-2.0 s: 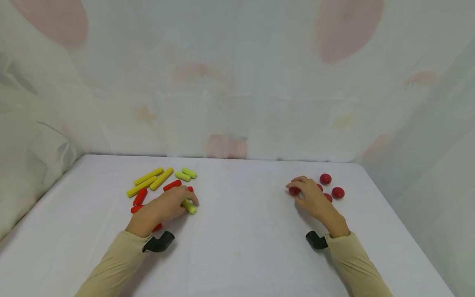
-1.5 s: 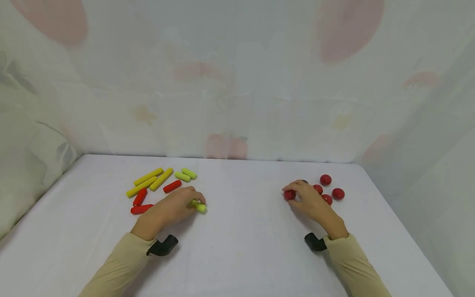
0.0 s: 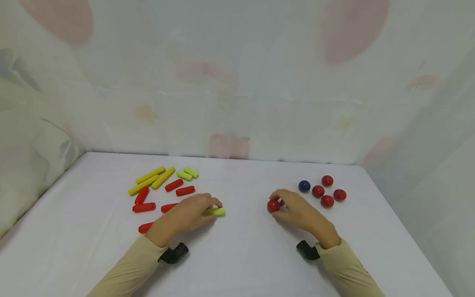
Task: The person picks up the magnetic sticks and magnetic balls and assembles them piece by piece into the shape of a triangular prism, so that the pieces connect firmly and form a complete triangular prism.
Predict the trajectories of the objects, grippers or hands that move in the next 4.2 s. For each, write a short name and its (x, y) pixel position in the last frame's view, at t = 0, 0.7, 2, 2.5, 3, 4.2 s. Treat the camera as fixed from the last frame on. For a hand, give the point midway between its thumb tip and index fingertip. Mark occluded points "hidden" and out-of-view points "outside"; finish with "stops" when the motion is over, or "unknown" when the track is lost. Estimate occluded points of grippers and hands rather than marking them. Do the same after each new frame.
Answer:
short lime-green magnetic stick: (216, 212) (223, 219) (231, 227) (229, 227) (230, 226) (234, 225)
red magnetic ball: (273, 206) (262, 214) (247, 226) (245, 229) (244, 232) (236, 236)
left hand: (213, 215) (220, 222) (227, 230) (226, 230) (225, 230) (233, 234)
right hand: (267, 209) (255, 217) (242, 228) (253, 217) (265, 205) (291, 190)

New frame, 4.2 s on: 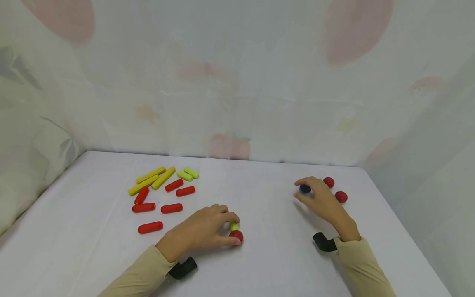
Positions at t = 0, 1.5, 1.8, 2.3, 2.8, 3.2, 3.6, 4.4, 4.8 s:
short lime-green magnetic stick: (234, 226) (238, 213) (239, 214) (241, 217) stops
red magnetic ball: (236, 238) (228, 224) (229, 224) (228, 224) (228, 223) (228, 223) (228, 223) (228, 219) (228, 215)
dark blue magnetic ball: (305, 188) (302, 191) (296, 195) (288, 198) (279, 202) (272, 206) (265, 212) (260, 217) (260, 217)
left hand: (233, 235) (227, 229) (227, 229) (227, 229) (227, 229) (227, 229) (227, 230) (225, 223) (213, 212)
right hand: (291, 191) (297, 193) (291, 196) (282, 200) (274, 205) (266, 210) (259, 216) (253, 221) (254, 220)

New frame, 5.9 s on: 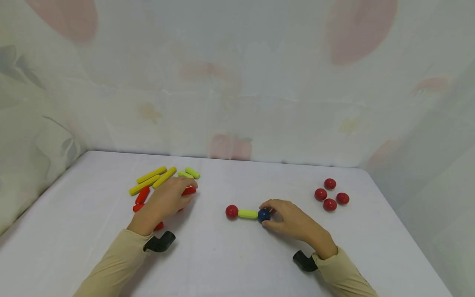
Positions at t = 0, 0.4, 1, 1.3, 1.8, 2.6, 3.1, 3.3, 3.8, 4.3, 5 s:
red magnetic stick: (188, 191) (189, 192) (192, 195) (196, 197) (203, 202) (213, 212) (221, 216) (222, 216) (227, 226) (232, 231) (233, 232)
left hand: (188, 194) (187, 196) (189, 198) (194, 200) (202, 205) (212, 214) (218, 216) (220, 218) (221, 214) (224, 217) (225, 217)

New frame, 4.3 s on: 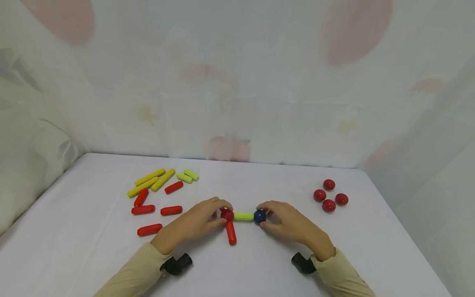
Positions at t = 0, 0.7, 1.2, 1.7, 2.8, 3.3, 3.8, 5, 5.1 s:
dark blue magnetic ball: (260, 216) (260, 216) (258, 215) (258, 215) (258, 215) (258, 215) (257, 214) (250, 204) (250, 203)
red magnetic ball: (329, 205) (329, 205) (329, 205) hidden (329, 205) (328, 209) (318, 211) (283, 218) (281, 220)
right hand: (255, 220) (268, 217) (283, 212) (300, 204) (318, 206) (319, 212) (308, 214) (276, 224) (274, 225)

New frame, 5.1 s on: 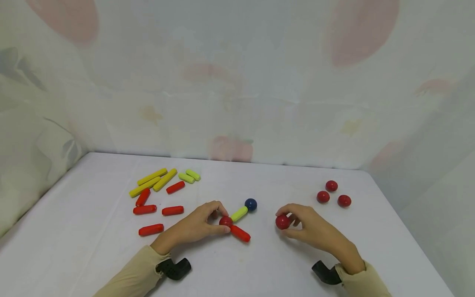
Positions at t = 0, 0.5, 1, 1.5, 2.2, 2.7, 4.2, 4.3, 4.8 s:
short lime-green magnetic stick: (239, 214) (238, 214) (239, 214) (239, 213) (240, 215) (244, 224) (246, 232) (247, 231) (249, 228)
red magnetic ball: (226, 223) (226, 223) (225, 223) (226, 223) (226, 223) (227, 224) (231, 221) (231, 221) (235, 219)
dark blue magnetic ball: (251, 205) (249, 204) (250, 204) (249, 203) (252, 206) (261, 225) (261, 241) (262, 240) (265, 237)
red magnetic stick: (240, 233) (240, 233) (240, 233) (241, 233) (240, 236) (230, 242) (232, 239) (233, 239) (237, 236)
red magnetic ball: (282, 222) (272, 229) (262, 236) (259, 239) (254, 249) (234, 262) (233, 260) (235, 260) (238, 256)
left hand: (223, 225) (222, 226) (222, 226) (223, 226) (224, 226) (225, 225) (196, 212) (192, 211) (182, 211)
right hand: (275, 227) (264, 233) (255, 241) (251, 244) (251, 241) (254, 236) (254, 245) (255, 244) (258, 240)

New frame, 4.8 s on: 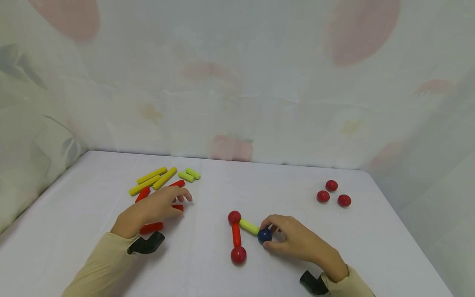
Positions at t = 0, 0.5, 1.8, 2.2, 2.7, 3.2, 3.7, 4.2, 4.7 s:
red magnetic ball: (235, 218) (237, 214) (240, 212) stops
red magnetic stick: (237, 235) (238, 231) (234, 227) (234, 229) hidden hidden hidden (235, 220) (232, 224)
red magnetic ball: (238, 255) (237, 251) (228, 245) (227, 244) (229, 245) hidden hidden hidden hidden
red magnetic stick: (174, 209) (181, 207) (210, 212) (225, 220) (237, 231) (245, 239) (242, 243) (240, 240) (241, 240)
left hand: (182, 210) (184, 210) (206, 216) (220, 225) (233, 235) (240, 243) (237, 247) (236, 243) (233, 237)

